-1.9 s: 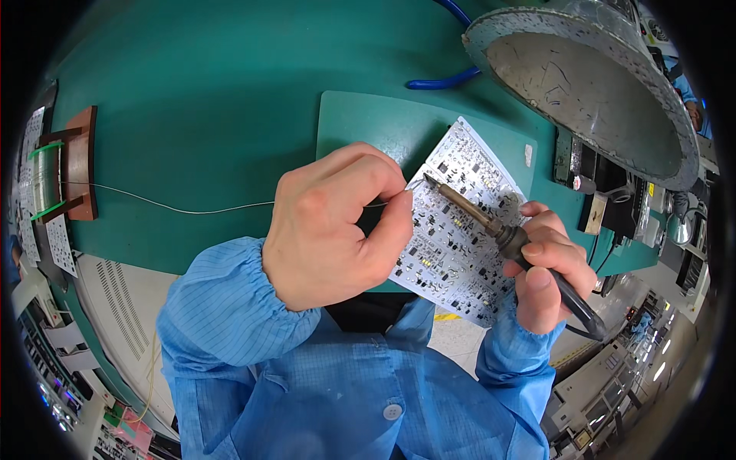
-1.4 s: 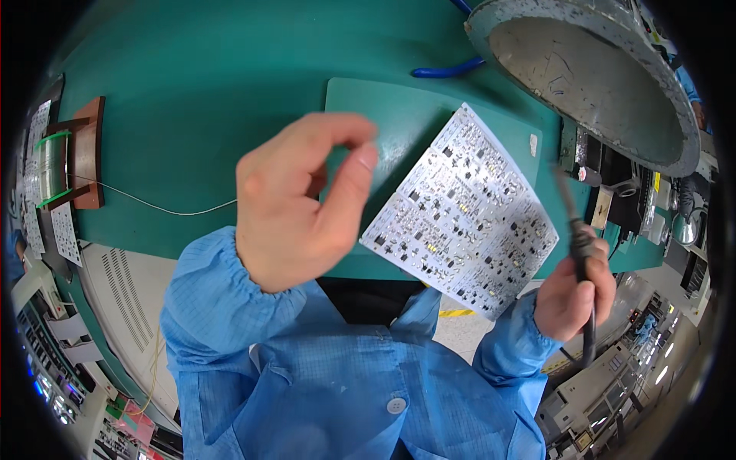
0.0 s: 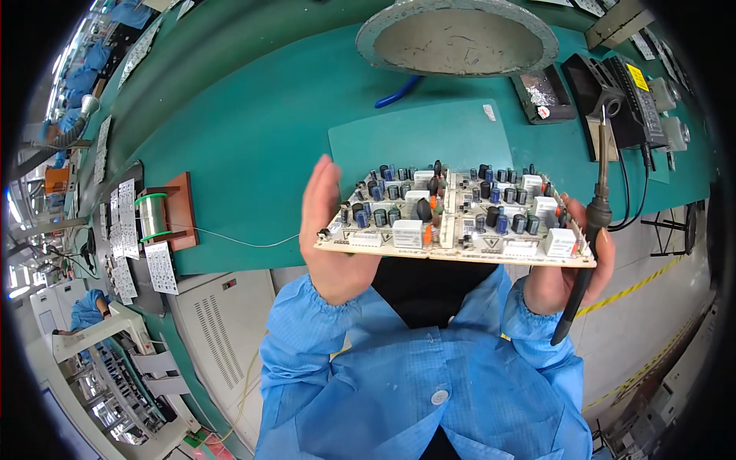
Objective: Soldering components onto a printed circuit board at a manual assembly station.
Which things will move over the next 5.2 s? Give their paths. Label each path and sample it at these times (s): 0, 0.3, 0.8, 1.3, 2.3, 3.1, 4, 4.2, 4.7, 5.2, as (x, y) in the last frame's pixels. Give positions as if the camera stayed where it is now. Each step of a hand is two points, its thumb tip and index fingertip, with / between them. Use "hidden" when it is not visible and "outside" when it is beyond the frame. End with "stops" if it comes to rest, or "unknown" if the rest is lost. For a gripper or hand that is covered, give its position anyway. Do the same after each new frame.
soldering iron: (597, 219) (604, 226) (586, 223) (580, 217) (553, 217) (596, 226) (546, 191) (542, 186) (536, 190) (534, 189)
white circuit board panel: (451, 216) (441, 222) (430, 247) (429, 242) (430, 203) (439, 241) (211, 76) (224, 47) (208, 46) (208, 46)
white circuit board panel: hidden hidden outside outside outside outside outside outside outside (243, 4)
left hand: (377, 219)/(338, 169) (397, 261)/(333, 215) (348, 241)/(321, 218) (349, 233)/(321, 209) (421, 300)/(360, 256) (276, 213)/(273, 180) (141, 92)/(150, 93) (210, 63)/(182, 75) (271, 6)/(260, 21) (189, 3)/(195, 7)
right hand: (556, 232)/(603, 228) (546, 250)/(607, 251) (488, 267)/(593, 256) (479, 252)/(573, 219) (523, 229)/(535, 227) (542, 241)/(596, 245) (526, 217)/(549, 190) (520, 219)/(543, 193) (512, 224)/(535, 197) (511, 225)/(534, 196)

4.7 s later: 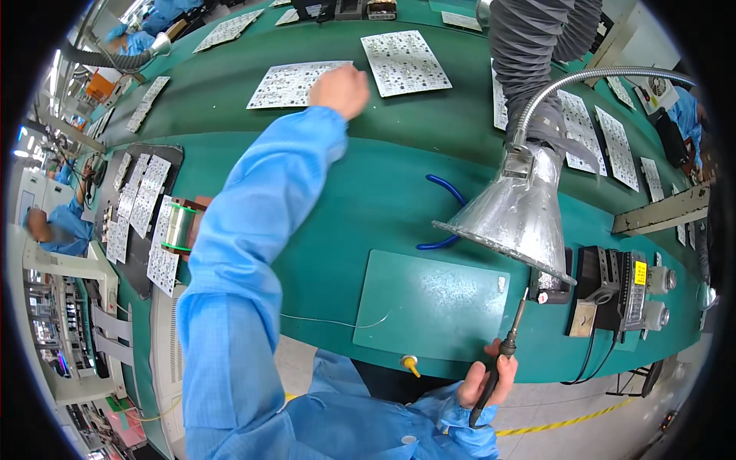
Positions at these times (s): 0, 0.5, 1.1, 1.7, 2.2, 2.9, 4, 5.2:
soldering iron: (507, 350) (506, 349) (469, 387) (496, 345) (442, 372) (520, 349) (450, 399) (556, 337)
thin solder wire: (322, 321) (322, 321) (322, 321) (267, 335) (295, 343) (301, 329) (315, 337) (293, 327)
white circuit board panel: (405, 62) (344, 67) (384, 383) (423, 322) (426, 314) stops
left hand: (365, 75)/(348, 82) (297, 37)/(300, 43) (326, 319)/(321, 329) (362, 351)/(367, 344) (386, 412)/(389, 404) (356, 333)/(349, 333) (387, 367)/(389, 367) (356, 327)/(353, 324)
right hand: (479, 367)/(503, 356) (477, 368)/(503, 356) (424, 411)/(451, 402) (456, 364)/(484, 350) (409, 415)/(435, 391) (498, 380)/(524, 355) (443, 417)/(452, 409) (541, 370)/(562, 337)

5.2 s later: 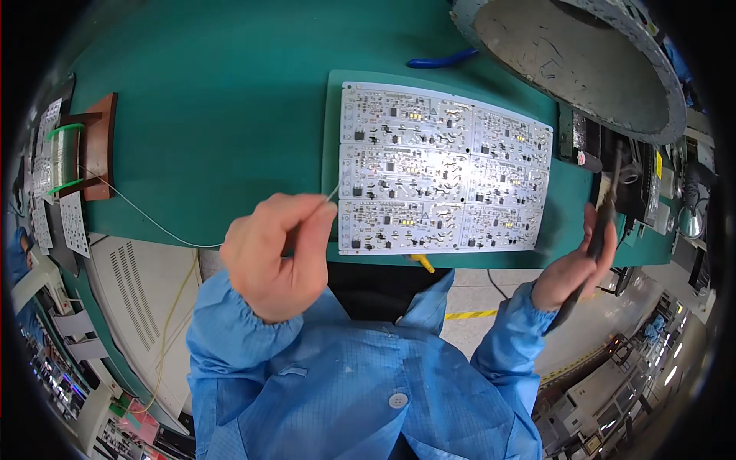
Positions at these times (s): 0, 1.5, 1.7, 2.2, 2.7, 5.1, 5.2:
soldering iron: (604, 219) (562, 204) (559, 205) (560, 207) (562, 206) (587, 230) (583, 225)
thin solder wire: (195, 245) (188, 232) (187, 232) (202, 235) (203, 231) hidden (338, 218)
left hand: (327, 213)/(322, 208) (312, 186)/(309, 185) (305, 186)/(301, 187) (302, 185)/(299, 185) (289, 182)/(291, 179) unknown
right hand: (592, 261)/(608, 220) (518, 232)/(564, 210) (515, 234)/(562, 211) (529, 232)/(564, 211) (531, 231)/(565, 210) (572, 233)/(592, 208) (567, 237)/(581, 217)

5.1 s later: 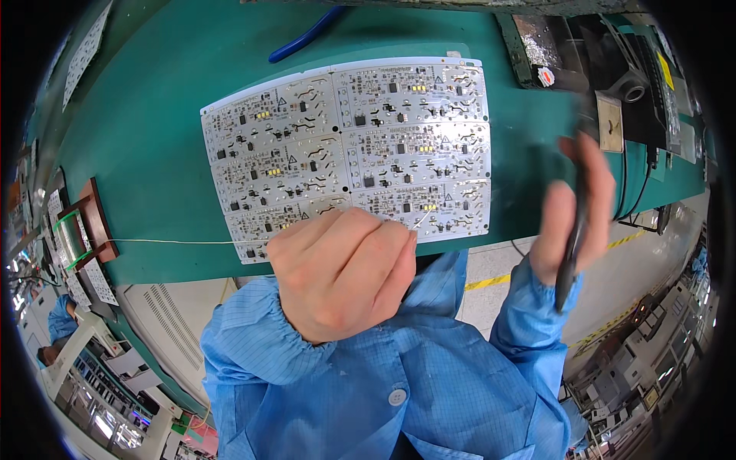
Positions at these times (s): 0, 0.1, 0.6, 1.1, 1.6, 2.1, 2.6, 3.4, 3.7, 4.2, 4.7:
soldering iron: (581, 172) (571, 167) (518, 262) (549, 256) (545, 254) (552, 240) (581, 176) (559, 186) (557, 186) (557, 183) (574, 124)
thin solder wire: hidden (230, 243) (231, 240) (246, 251) (255, 238) (250, 242) (237, 202) (235, 194) (239, 191) (238, 198) (170, 240)
right hand: (556, 182)/(582, 140) (550, 189)/(567, 155) (529, 299)/(529, 273) (560, 295)/(561, 265) (562, 290)/(560, 262) (575, 275)/(569, 246) (579, 205)/(583, 177) (588, 213)/(578, 189) (583, 218)/(572, 194) (580, 213)/(573, 191) (556, 154)/(572, 118)

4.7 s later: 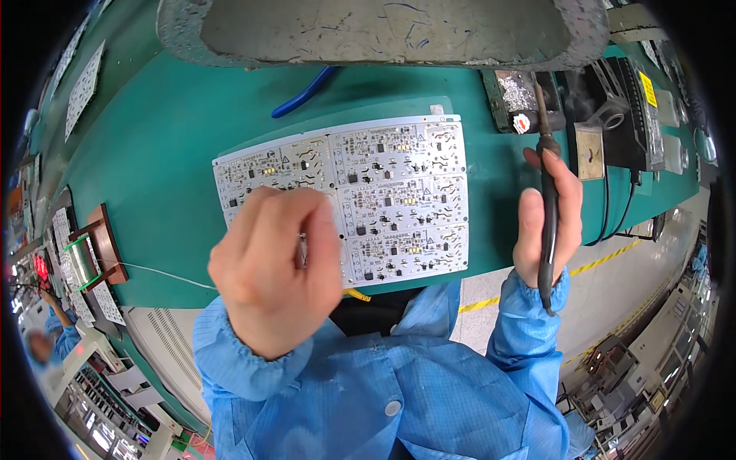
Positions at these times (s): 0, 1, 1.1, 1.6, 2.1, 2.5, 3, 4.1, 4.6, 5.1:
soldering iron: (549, 161) (508, 189) (508, 190) (513, 196) (528, 205) (541, 213) (538, 239) (534, 243) (546, 240) (563, 234)
thin solder wire: (190, 281) (187, 304) (189, 304) (159, 310) (173, 324) (182, 352) stops
white circuit board panel: (351, 201) (336, 212) (337, 211) (340, 209) (342, 207) (332, 224) (328, 319) (331, 325) (357, 330) (400, 324)
left hand: (317, 214)/(318, 207) (286, 220)/(281, 217) (287, 222)/(282, 220) (196, 224)/(201, 205) (243, 233)/(232, 229) (254, 267)/(205, 262) (194, 293)/(170, 295) (210, 316)/(190, 324) (260, 360)/(224, 371) (319, 392)/(252, 409)
right hand: (530, 192)/(548, 154) (462, 229)/(503, 186) (461, 227)/(500, 186) (470, 232)/(512, 189) unknown

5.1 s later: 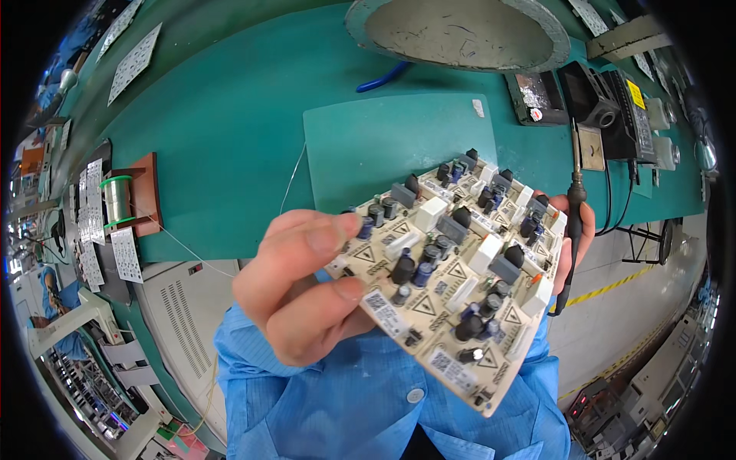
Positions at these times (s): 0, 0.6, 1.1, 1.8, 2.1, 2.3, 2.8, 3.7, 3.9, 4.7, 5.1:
soldering iron: (576, 198) (583, 193) (582, 196) (555, 201) (552, 208) (511, 203) (472, 197) (475, 192) (478, 194) stops
thin solder wire: (219, 269) (219, 269) (219, 269) (219, 269) (219, 260) (234, 250) (247, 241) (247, 230) (249, 231) (252, 228) (254, 226)
white circuit board panel: (454, 264) (478, 245) (485, 245) (444, 186) (432, 185) stops
left hand: (410, 280)/(355, 276) (428, 237)/(380, 252) (422, 252)/(399, 269) (374, 149)/(360, 126) (304, 167)/(304, 161) (328, 195)/(322, 189) (367, 204)/(370, 195) (372, 196)/(376, 179) (375, 199)/(377, 181) (378, 199)/(380, 186) (382, 199)/(382, 187)
right hand: (569, 245)/(583, 201) (575, 231)/(589, 195) (572, 224)/(586, 193) (521, 218)/(553, 198) (535, 245)/(559, 209) (528, 245)/(527, 200) (481, 222)/(487, 197) (492, 218)/(488, 190) (496, 221)/(489, 194) (494, 225)/(491, 201) (499, 225)/(492, 202)

